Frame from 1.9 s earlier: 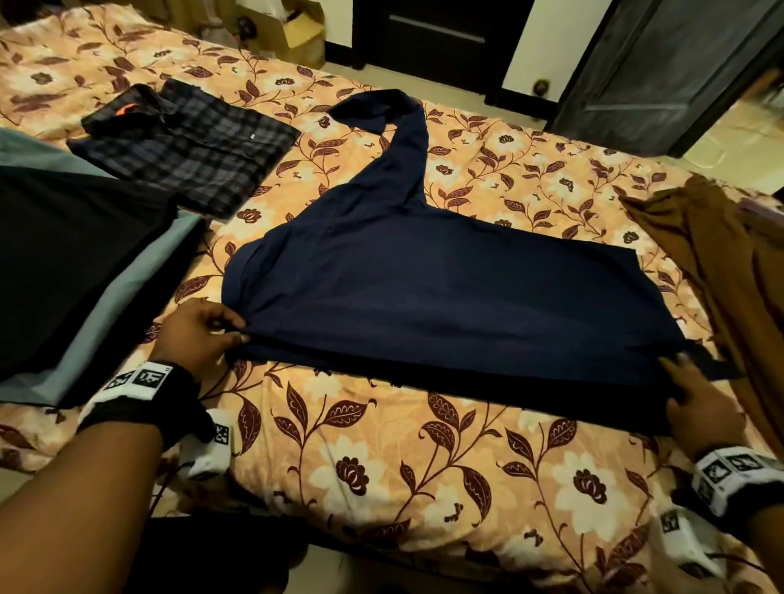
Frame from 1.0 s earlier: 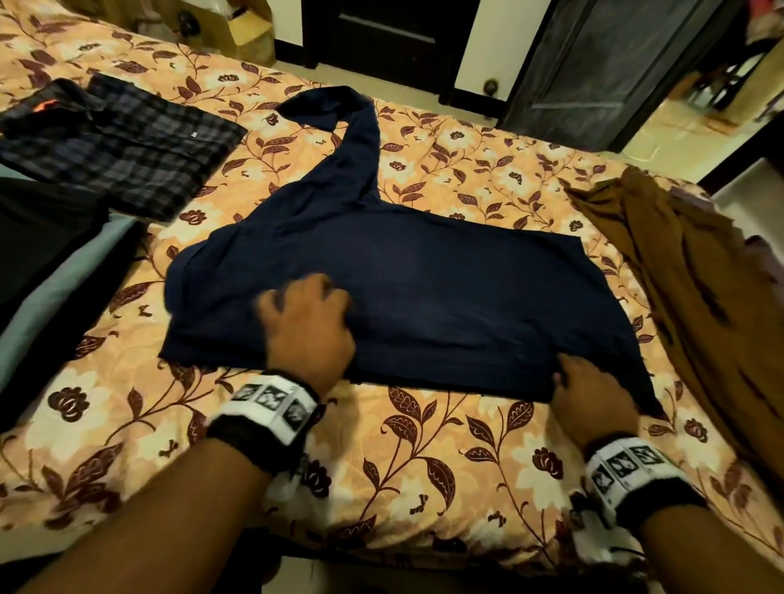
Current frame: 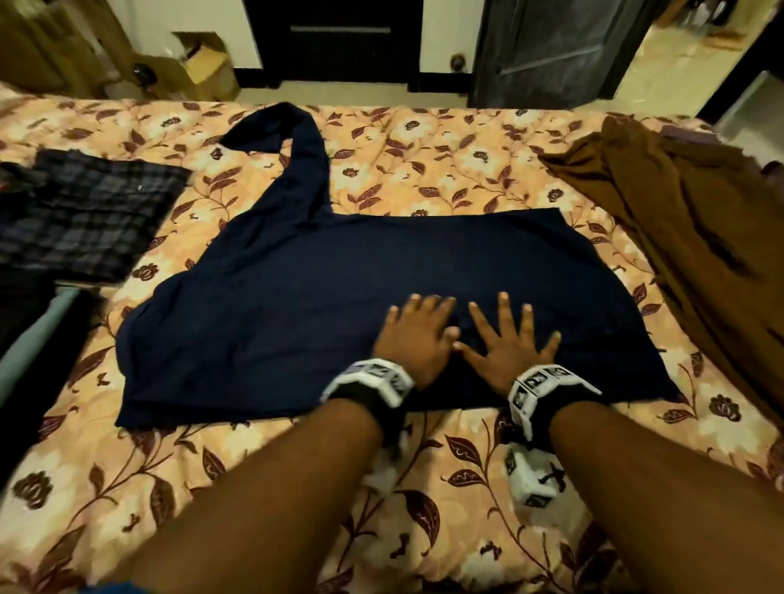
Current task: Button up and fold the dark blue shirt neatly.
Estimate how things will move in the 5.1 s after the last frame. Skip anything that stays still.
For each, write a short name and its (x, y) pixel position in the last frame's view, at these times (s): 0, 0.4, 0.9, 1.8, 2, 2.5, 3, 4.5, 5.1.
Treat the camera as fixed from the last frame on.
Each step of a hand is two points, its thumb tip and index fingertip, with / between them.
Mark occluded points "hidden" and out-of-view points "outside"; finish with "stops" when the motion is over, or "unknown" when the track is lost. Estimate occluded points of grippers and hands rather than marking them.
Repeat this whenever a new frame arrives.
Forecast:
dark blue shirt: (392, 300) (392, 300) (392, 300) (392, 300) (390, 308) (388, 300) (415, 367) (414, 415) (426, 450)
left hand: (457, 327)/(446, 293) (420, 345)/(403, 307) (335, 338)/(342, 300) (199, 441)/(211, 403) (177, 438)/(189, 407) (177, 416)/(179, 382) (84, 536)/(119, 511) (213, 295)/(214, 289) (151, 465)/(137, 438)
right hand: (453, 346)/(471, 304) (455, 350)/(483, 306) (383, 355)/(395, 306) (594, 406)/(578, 353) (600, 392)/(597, 346) (627, 377)/(616, 342) (754, 479)/(730, 463) (607, 300)/(600, 283) (707, 418)/(687, 408)

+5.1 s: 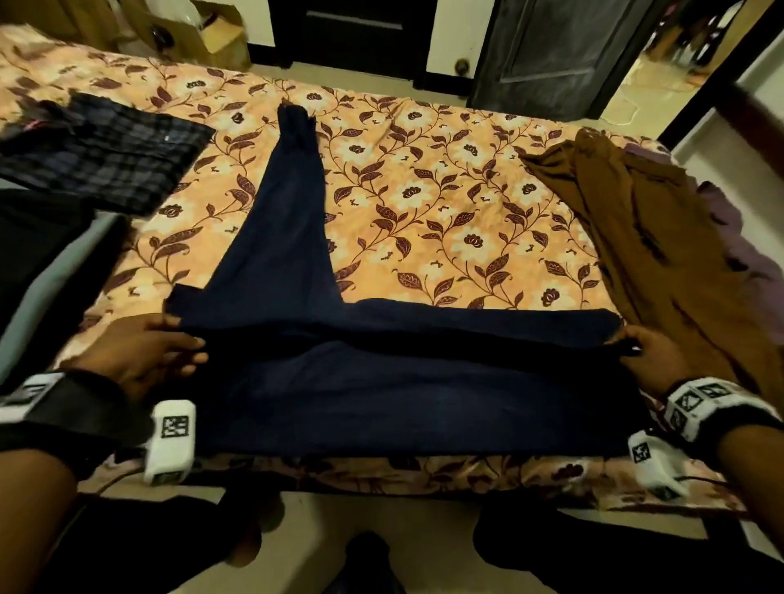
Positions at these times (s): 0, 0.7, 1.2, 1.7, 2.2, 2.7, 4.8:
dark blue shirt: (404, 374) (358, 365) (348, 364) (362, 369) (324, 356) (358, 369) (397, 388)
left hand: (190, 349)/(182, 326) (213, 352)/(207, 342) (195, 367)/(202, 362) (134, 348)/(142, 326) (140, 302)/(149, 310) (129, 287)/(107, 282) (232, 323)/(215, 342)
right hand: (621, 362)/(606, 351) (295, 224)/(250, 220) unknown

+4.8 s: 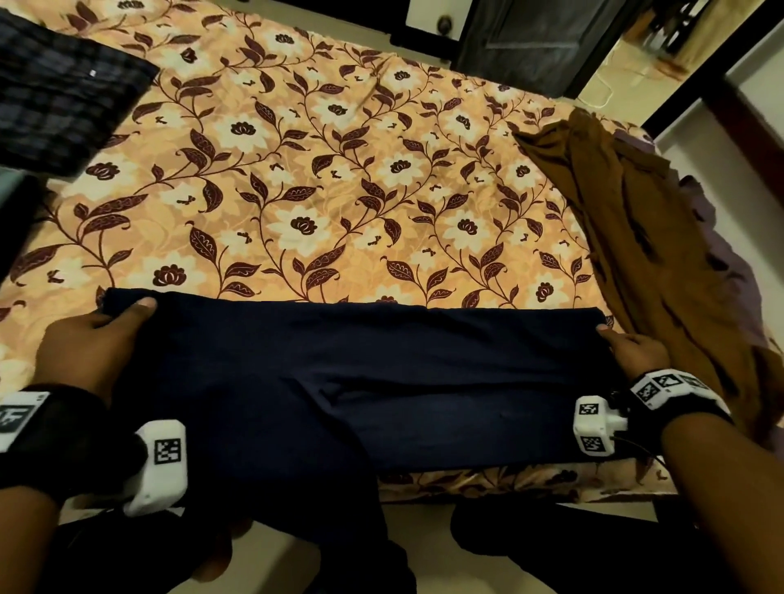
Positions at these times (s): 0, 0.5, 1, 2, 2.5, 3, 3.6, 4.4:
right hand: (599, 326)/(603, 344) (588, 308)/(599, 324) (532, 320)/(552, 308) (479, 361)/(498, 320) (326, 553)/(322, 526) (322, 582)/(332, 509) (448, 572)/(426, 519) (631, 420)/(626, 397)

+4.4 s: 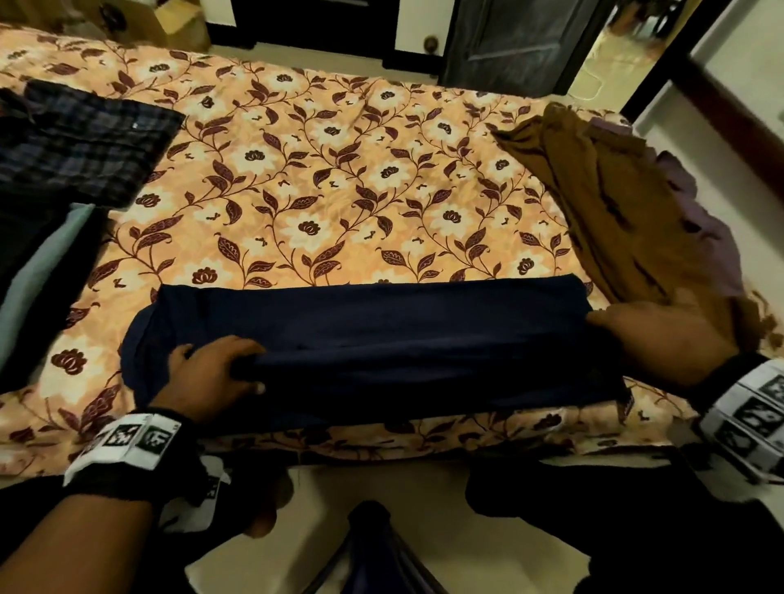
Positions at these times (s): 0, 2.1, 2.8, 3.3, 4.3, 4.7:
left hand: (265, 391)/(272, 358) (187, 334)/(176, 332) (202, 282)/(180, 287) (168, 275)/(158, 269) (394, 361)/(388, 368) (389, 386)/(382, 386)
right hand: (586, 353)/(584, 337) (559, 281)/(552, 279) (383, 378)/(381, 342) (341, 387)/(324, 358) (555, 323)/(534, 302) (571, 349)/(543, 322)

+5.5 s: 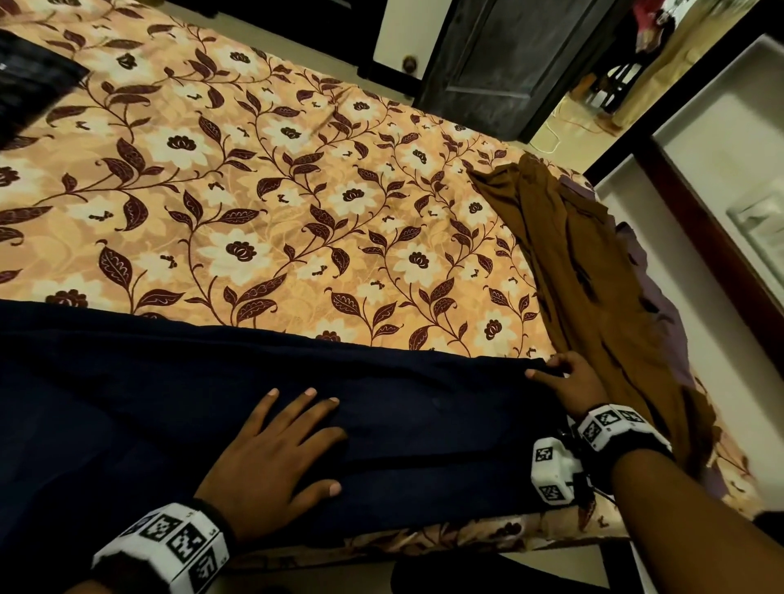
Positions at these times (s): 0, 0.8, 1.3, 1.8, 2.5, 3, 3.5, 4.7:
dark blue shirt: (343, 435) (310, 431) (310, 431) (310, 431) (231, 442) (279, 439) (279, 439) (261, 413)
left hand: (329, 497)/(327, 459) (346, 414)/(334, 376) (361, 403)/(345, 347) (372, 429)/(366, 377) (436, 399)/(451, 418) (463, 405)/(461, 352) (473, 420)/(463, 382) (469, 380)/(456, 356)
right hand: (526, 376)/(543, 363) (343, 408)/(357, 359) (386, 406)/(396, 353) (505, 397)/(548, 401) (472, 423)/(469, 392) (507, 437)/(503, 402) (502, 429)/(512, 414) (461, 500)/(487, 495)

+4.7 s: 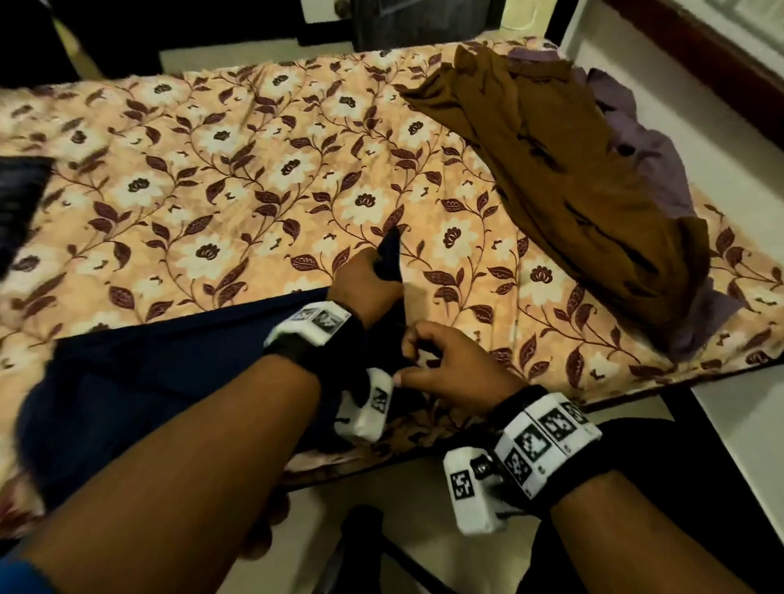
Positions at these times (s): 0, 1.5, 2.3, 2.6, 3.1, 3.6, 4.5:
dark blue shirt: (220, 361) (275, 365) (308, 362) (287, 365) (196, 188) (286, 324) (273, 322)
left hand: (402, 286)/(389, 269) (212, 340)/(177, 298) (248, 319)/(223, 305) (210, 333)/(198, 331) (98, 287)/(109, 273) (221, 324)/(214, 314) (251, 314)/(243, 322)
right hand: (397, 379)/(412, 369) (291, 343)/(306, 296) (335, 280)/(352, 279) (339, 276)/(350, 270) (373, 232)/(360, 218) (354, 331)/(351, 324) (266, 308)/(257, 307)

